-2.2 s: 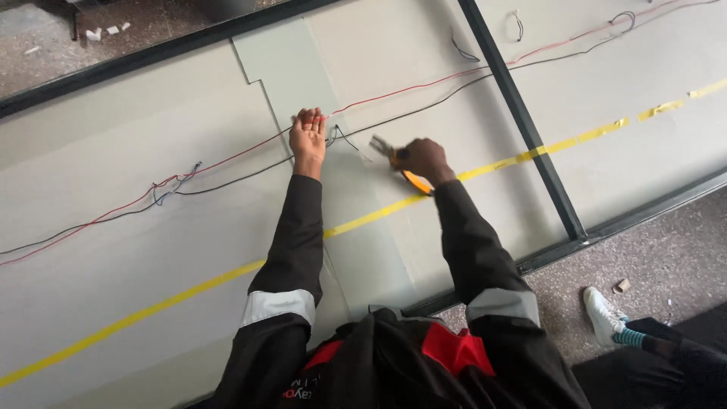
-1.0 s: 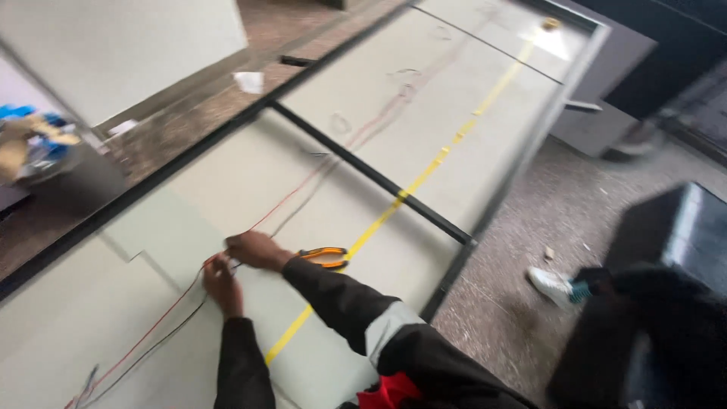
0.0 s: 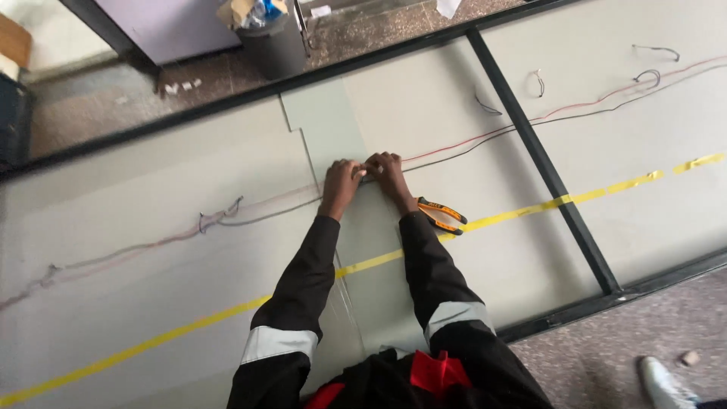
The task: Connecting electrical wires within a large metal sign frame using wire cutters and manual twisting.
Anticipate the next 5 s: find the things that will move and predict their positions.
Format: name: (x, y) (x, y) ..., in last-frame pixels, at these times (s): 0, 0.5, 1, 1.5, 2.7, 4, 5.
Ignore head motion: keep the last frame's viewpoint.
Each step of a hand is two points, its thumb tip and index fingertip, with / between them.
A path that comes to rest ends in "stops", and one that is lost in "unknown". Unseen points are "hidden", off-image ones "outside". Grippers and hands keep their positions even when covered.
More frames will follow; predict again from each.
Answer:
right hand: (364, 163)/(367, 162) (362, 162)/(366, 160) (362, 161)/(367, 166) (366, 160)/(370, 162) (379, 159)/(380, 161) (380, 153)/(383, 156) (374, 160)/(375, 164)

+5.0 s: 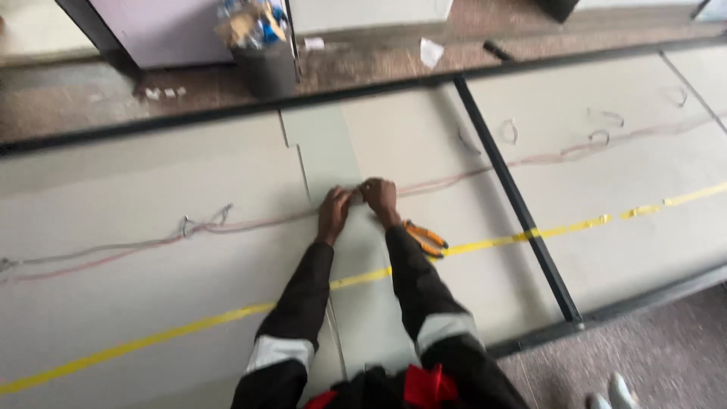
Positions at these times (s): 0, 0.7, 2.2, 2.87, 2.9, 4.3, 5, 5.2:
right hand: (361, 183)/(361, 187) (356, 197)/(354, 196) (355, 190)/(355, 193) stops

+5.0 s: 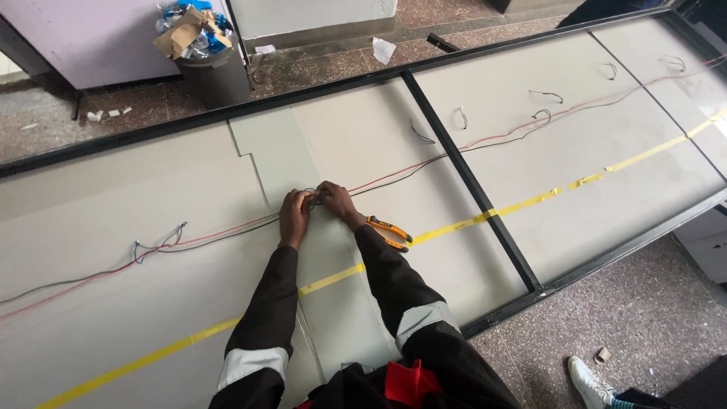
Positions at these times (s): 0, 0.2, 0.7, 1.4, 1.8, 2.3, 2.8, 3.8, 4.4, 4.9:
orange-handled pliers: (387, 231) (387, 231) (387, 231) (387, 231) (380, 231) (431, 275) (558, 287) (596, 203) (628, 205) (628, 205)
long red and black wire pair: (315, 201) (315, 199) (316, 202) (309, 197) (321, 201) (351, 201) (440, 176) (437, 173) (457, 167) (435, 172)
short connector wire: (311, 191) (312, 190) (313, 193) (317, 198) (320, 201) (328, 206) stops
left hand: (312, 193)/(311, 193) (314, 194)/(314, 194) (312, 193)/(310, 195) (310, 189)/(307, 193) (319, 197)/(317, 197) (346, 188)/(351, 182) (445, 173)/(448, 169) (457, 180)/(438, 165) (445, 176)/(438, 168) (429, 173)/(428, 178)
right hand: (316, 190)/(315, 190) (318, 190)/(315, 189) (316, 195)/(315, 194) (341, 215)/(346, 193) (375, 242)/(379, 231) (405, 295)/(410, 286) (483, 297)/(486, 303) (504, 223)/(515, 218) (471, 163)/(472, 161) (514, 187)/(518, 181)

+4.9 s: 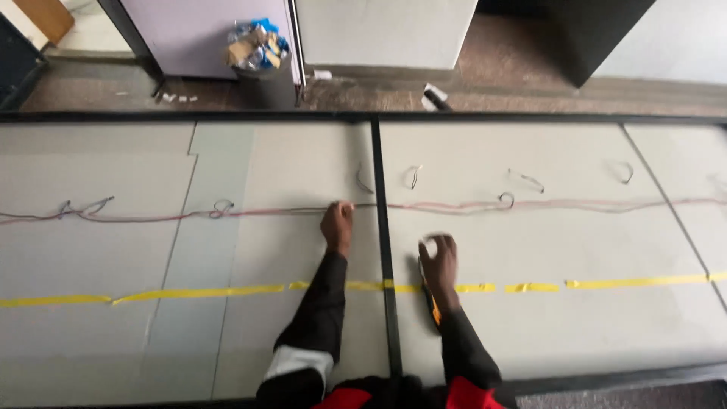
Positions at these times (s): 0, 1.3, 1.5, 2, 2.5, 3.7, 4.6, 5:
orange-handled pliers: (432, 298) (344, 183) (349, 187) (334, 216) (356, 227) (359, 200) (363, 206) (370, 235)
long red and black wire pair: (354, 207) (343, 197) (343, 202) (346, 198) (354, 196) (358, 203) (350, 205) (355, 200)
left hand: (348, 205)/(346, 210) (335, 192)/(345, 196) (331, 199)/(341, 201) (331, 191)/(346, 192) (339, 189)/(354, 189) (324, 200)/(343, 196) (333, 197)/(339, 206) (353, 205)/(355, 194)
right hand: (419, 244)/(425, 239) (354, 240)/(346, 221) (353, 243)/(348, 231) (360, 234)/(353, 235) (366, 220)/(370, 226) (369, 208)/(375, 216) (381, 212)/(385, 217) (375, 236)/(377, 241)

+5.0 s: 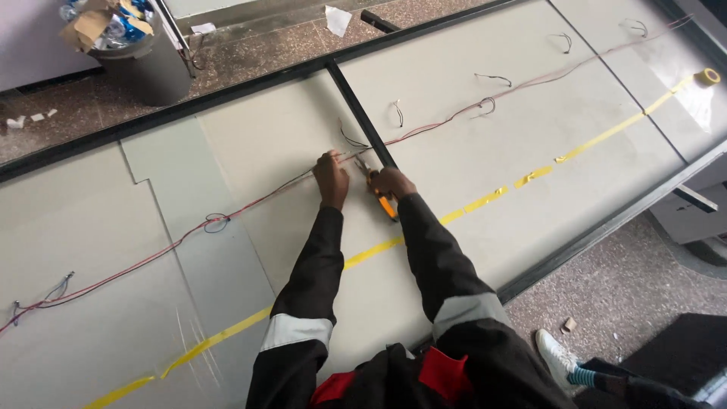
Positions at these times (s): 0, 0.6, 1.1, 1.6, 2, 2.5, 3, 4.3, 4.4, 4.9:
orange-handled pliers: (376, 187) (358, 167) (355, 166) (348, 166) (357, 165) (412, 180) (418, 180) stops
long red and black wire pair: (341, 159) (339, 166) (338, 167) (334, 169) (337, 172) (338, 161) (340, 158) (322, 161) stops
short connector wire: (351, 139) (351, 139) (351, 139) (351, 139) (351, 139) (351, 139) (351, 139) (351, 139) (351, 139) (325, 143)
left hand: (340, 165)/(338, 152) (343, 163)/(343, 160) (318, 162)/(327, 153) (312, 169)/(321, 168) (323, 170)/(330, 173) (341, 148)/(339, 147) (333, 149)/(345, 149) (321, 153)/(320, 157) (319, 154)/(319, 159) (320, 161)/(318, 150)
right hand: (373, 186)/(376, 190) (354, 169)/(364, 169) (352, 165)/(360, 170) (357, 164)/(361, 168) (360, 163)/(371, 168) (413, 169)/(416, 182) (388, 176)/(396, 173) (331, 169)/(331, 152) stops

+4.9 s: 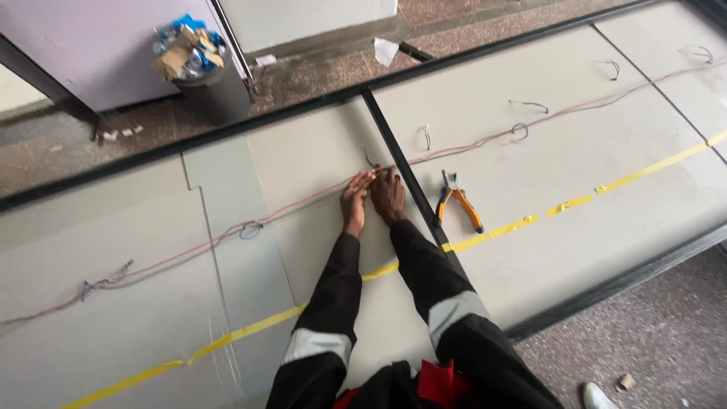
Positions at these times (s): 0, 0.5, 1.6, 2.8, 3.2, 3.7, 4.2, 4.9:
long red and black wire pair: (363, 176) (364, 174) (367, 177) (372, 183) (377, 181) (386, 187) stops
short connector wire: (370, 161) (388, 177) (388, 182) (371, 169) (373, 171) (387, 172) stops
left hand: (365, 178)/(364, 168) (365, 176)/(362, 168) (363, 174)/(367, 177) (368, 177)/(373, 181) (374, 176)/(379, 180) (378, 193)/(374, 192) (391, 186)/(379, 189) (392, 186)/(384, 189)
right hand: (372, 186)/(374, 173) (367, 191)/(376, 191) (370, 179)/(371, 181) (376, 188)/(374, 187) (384, 181)/(381, 178) stops

